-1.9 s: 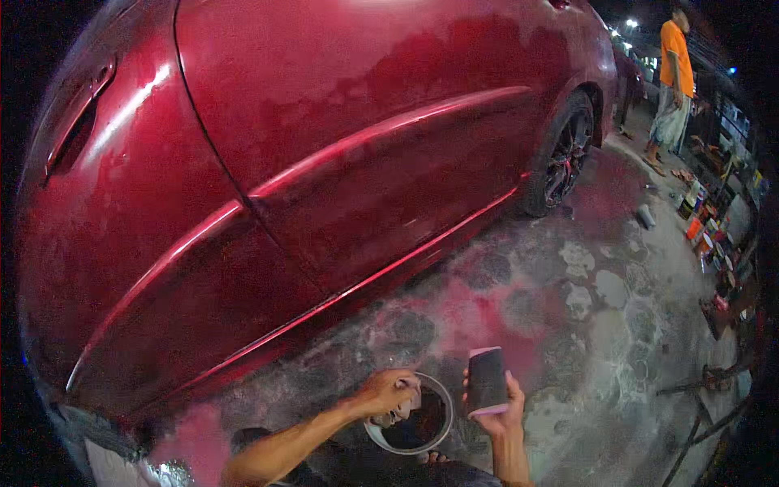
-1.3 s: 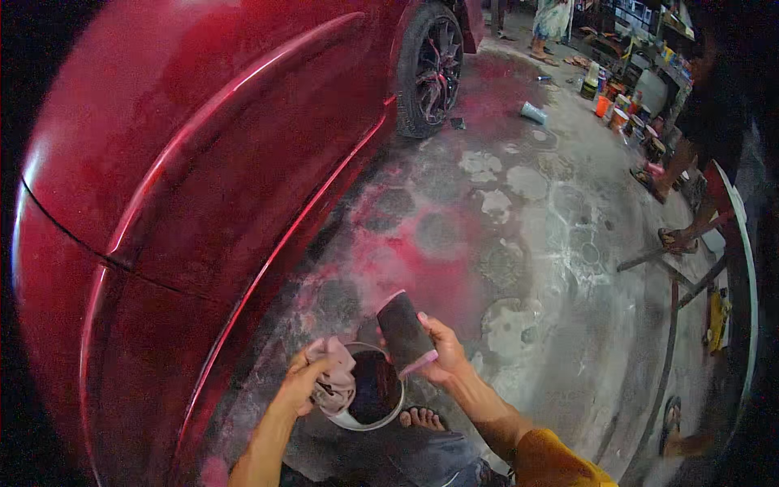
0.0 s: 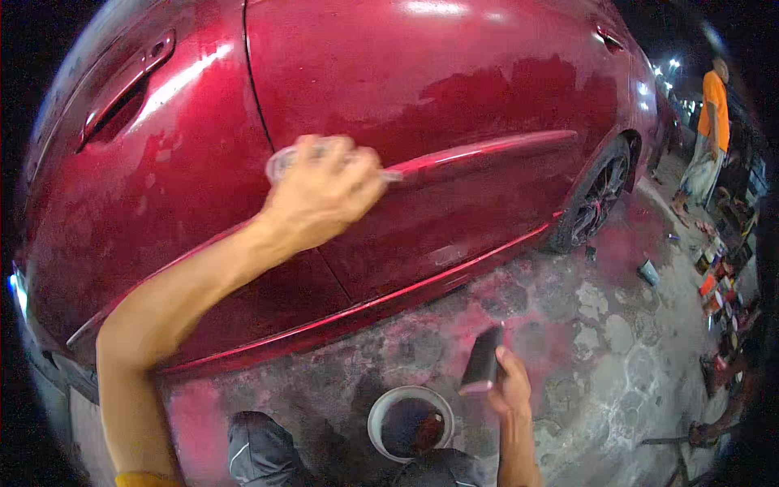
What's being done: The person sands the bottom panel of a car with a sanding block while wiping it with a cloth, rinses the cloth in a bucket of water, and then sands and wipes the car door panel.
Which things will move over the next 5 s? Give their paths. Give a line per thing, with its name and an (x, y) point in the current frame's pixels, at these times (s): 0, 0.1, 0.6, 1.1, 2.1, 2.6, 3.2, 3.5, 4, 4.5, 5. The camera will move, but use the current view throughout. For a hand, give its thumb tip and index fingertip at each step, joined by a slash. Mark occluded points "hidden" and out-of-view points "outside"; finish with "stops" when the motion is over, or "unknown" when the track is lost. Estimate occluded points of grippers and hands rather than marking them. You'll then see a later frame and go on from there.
pale pink cloth: (292, 162) (284, 160) (463, 106) (444, 84) (480, 72) (497, 79) (501, 85) (502, 85) (500, 84) (413, 90) (355, 124)
black and pink sanding block: (482, 360) (482, 333) (458, 259) (433, 154) (495, 125) (466, 129) (529, 121) (583, 123) (554, 165) (461, 194) (355, 231)
left hand: (366, 192)/(377, 172) (322, 187)/(331, 165) (502, 144)/(505, 135) (451, 98)/(460, 84) (500, 93)/(507, 80) (497, 93)/(509, 78) (500, 91)/(511, 79) (497, 92)/(511, 78) (497, 91)/(506, 78) (473, 128)/(489, 111) (417, 159)/(435, 137)
right hand: (503, 347)/(493, 345) (501, 322)/(492, 320) (495, 236)/(476, 236) (436, 142)/(456, 154) (515, 102)/(529, 127) (478, 111)/(505, 121) (536, 105)/(552, 121) (575, 118)/(587, 121) (550, 155)/(558, 164) (469, 177)/(488, 193) (365, 218)/(400, 218)

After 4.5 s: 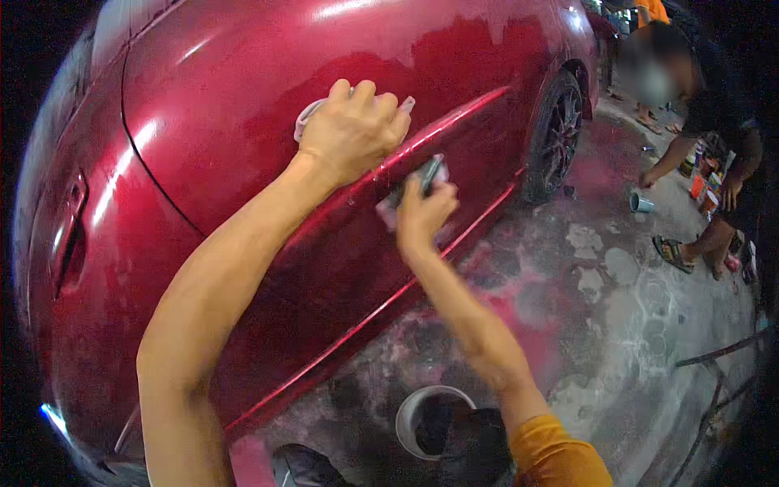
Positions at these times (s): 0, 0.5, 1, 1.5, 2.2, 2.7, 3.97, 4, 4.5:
pale pink cloth: (319, 116) (275, 175) (297, 199) (297, 210) (301, 212) (349, 171) (407, 114) (407, 114) (393, 141)
black and pink sanding block: (411, 192) (320, 268) (333, 278) (396, 255) (327, 274) (374, 248) (510, 123) (510, 124) (455, 209)
left hand: (394, 129)/(404, 105) (347, 184)/(357, 155) (317, 208)/(317, 184) (314, 214)/(317, 191) (312, 216)/(315, 202) (356, 177)/(358, 163) (417, 126)/(426, 105) (417, 125)/(427, 105) (400, 150)/(413, 128)
right hand: (413, 173)/(439, 180) (324, 253)/(358, 240) (335, 272)/(359, 257) (379, 258)/(400, 248) (340, 279)/(349, 261) (379, 249)/(392, 230) (498, 129)/(507, 130) (499, 130)/(508, 132) (437, 217)/(453, 215)

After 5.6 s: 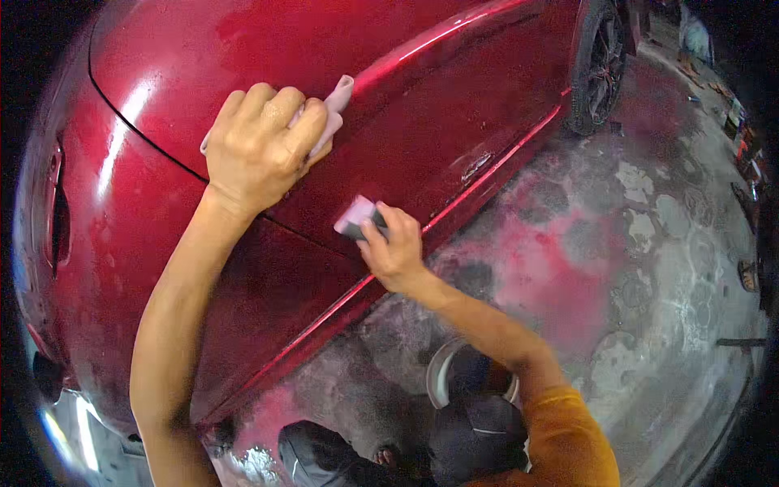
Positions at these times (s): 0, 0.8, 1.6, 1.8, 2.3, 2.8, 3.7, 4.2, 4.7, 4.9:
pale pink cloth: (319, 116) (351, 75) (387, 45) (388, 47) (385, 38) (387, 40) (288, 121) (255, 134) (261, 138) (263, 139)
black and pink sanding block: (360, 220) (412, 124) (503, 47) (415, 116) (436, 124) (448, 171) (335, 195) (374, 157) (339, 175) (391, 158)
left hand: (319, 127)/(315, 109) (359, 86)/(360, 56) (391, 58)/(400, 27) (393, 57)/(404, 25) (397, 51)/(392, 23) (387, 47)/(390, 26) (296, 129)/(295, 99) (266, 143)/(248, 136) (271, 144)/(254, 138) (268, 150)/(252, 143)
right hand: (373, 224)/(382, 202) (405, 129)/(434, 123) (497, 42)/(516, 51) (420, 95)/(453, 92) (439, 113)/(462, 104) (446, 169)/(468, 153) (326, 180)/(367, 162) (348, 176)/(384, 148) (337, 201)/(350, 172) (379, 178)/(398, 149)

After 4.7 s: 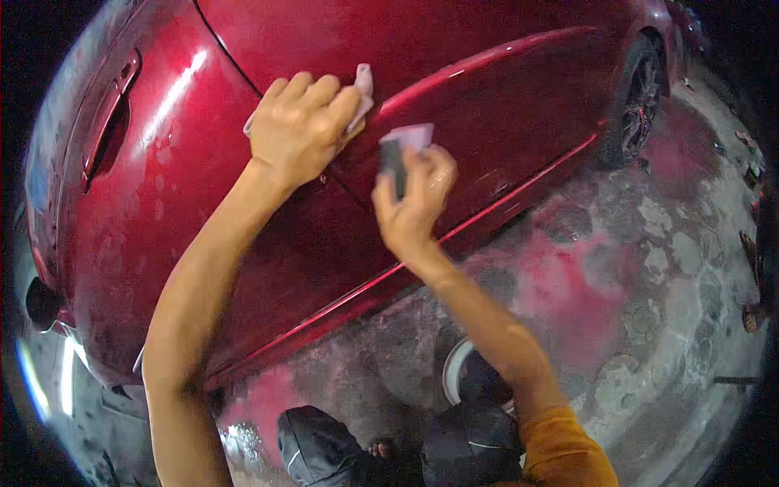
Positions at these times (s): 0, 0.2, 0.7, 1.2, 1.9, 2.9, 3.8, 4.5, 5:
pale pink cloth: (349, 105) (350, 106) (359, 101) (355, 93) (368, 100) (290, 262) (235, 305) (272, 269) (269, 297)
black and pink sanding block: (402, 157) (450, 151) (496, 146) (547, 146) (462, 208) (378, 229) (341, 236) (428, 225) (528, 278)
left hand: (355, 113)/(345, 103) (351, 118)/(341, 106) (355, 115)/(350, 100) (351, 107)/(347, 86) (371, 107)/(366, 86) (292, 260)/(280, 262) (240, 300)/(225, 301) (313, 261)/(307, 265) (273, 296)/(267, 284)
right hand: (394, 181)/(413, 156) (436, 168)/(458, 145) (482, 165)/(503, 149) (538, 143)/(557, 139) (447, 218)/(471, 201) (377, 237)/(370, 218) (348, 246)/(322, 236) (422, 237)/(428, 213) (525, 272)/(528, 263)

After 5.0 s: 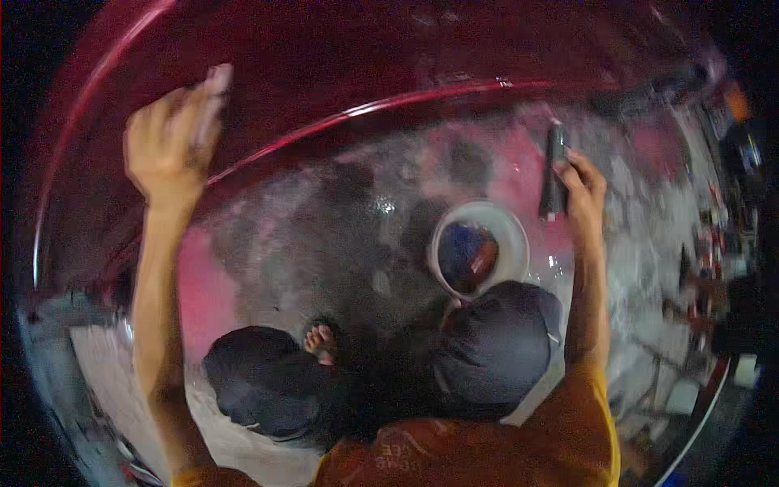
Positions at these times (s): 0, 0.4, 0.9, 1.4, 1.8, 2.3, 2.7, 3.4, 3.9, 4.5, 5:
pale pink cloth: (209, 110) (385, 145) hidden hidden hidden hidden hidden hidden hidden hidden hidden
black and pink sanding block: (554, 170) (519, 246) (527, 256) (504, 253) (503, 253) (503, 253) (503, 257) (503, 257) (508, 256) (527, 266) (497, 268)
left hand: (215, 110)/(214, 85) (389, 145)/(385, 126) (477, 262)/(467, 254) (456, 250)/(455, 243) (456, 270)/(461, 253) (460, 267)/(458, 254) (465, 265)/(461, 253) (476, 260)/(473, 249) (476, 260)/(476, 243) (470, 257)/(470, 251) (474, 258)/(471, 238)
right hand: (557, 163)/(556, 155) (523, 236)/(520, 225) (529, 248)/(525, 237) (504, 242)/(499, 232) (509, 245)/(501, 234) (506, 247)/(499, 234) (507, 249)/(501, 238) (506, 249)/(500, 238) (510, 249)/(505, 238) (540, 265)/(530, 249) (500, 259)/(495, 246)

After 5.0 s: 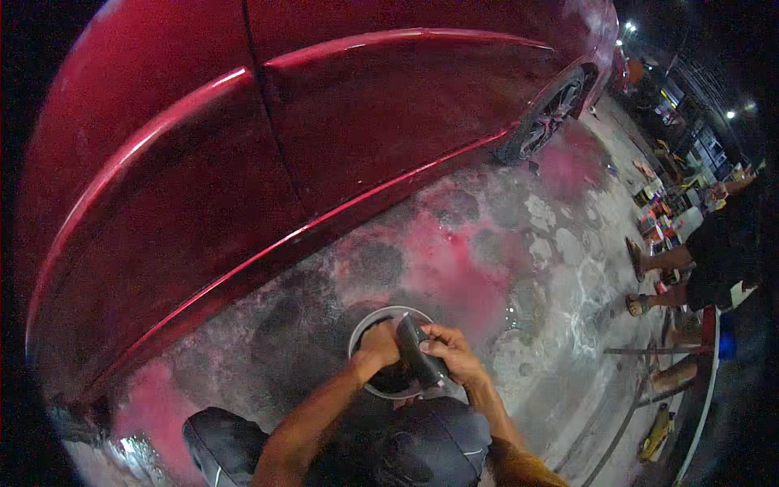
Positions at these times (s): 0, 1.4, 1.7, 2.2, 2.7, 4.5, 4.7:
black and pink sanding block: (420, 352) (434, 343) (425, 347) (433, 335) (428, 329) hidden hidden
left hand: (406, 346)/(399, 328) (415, 355)/(412, 343) (411, 357)/(409, 348) (407, 346)/(404, 337) (421, 338)/(413, 337) (410, 334)/(405, 331) (411, 333)/(406, 331)
right hand: (420, 343)/(414, 333) (442, 334)/(437, 323) (435, 342)/(429, 330) (443, 328)/(439, 316) (427, 319)/(429, 318) (378, 322)/(382, 321) (381, 319)/(385, 319)

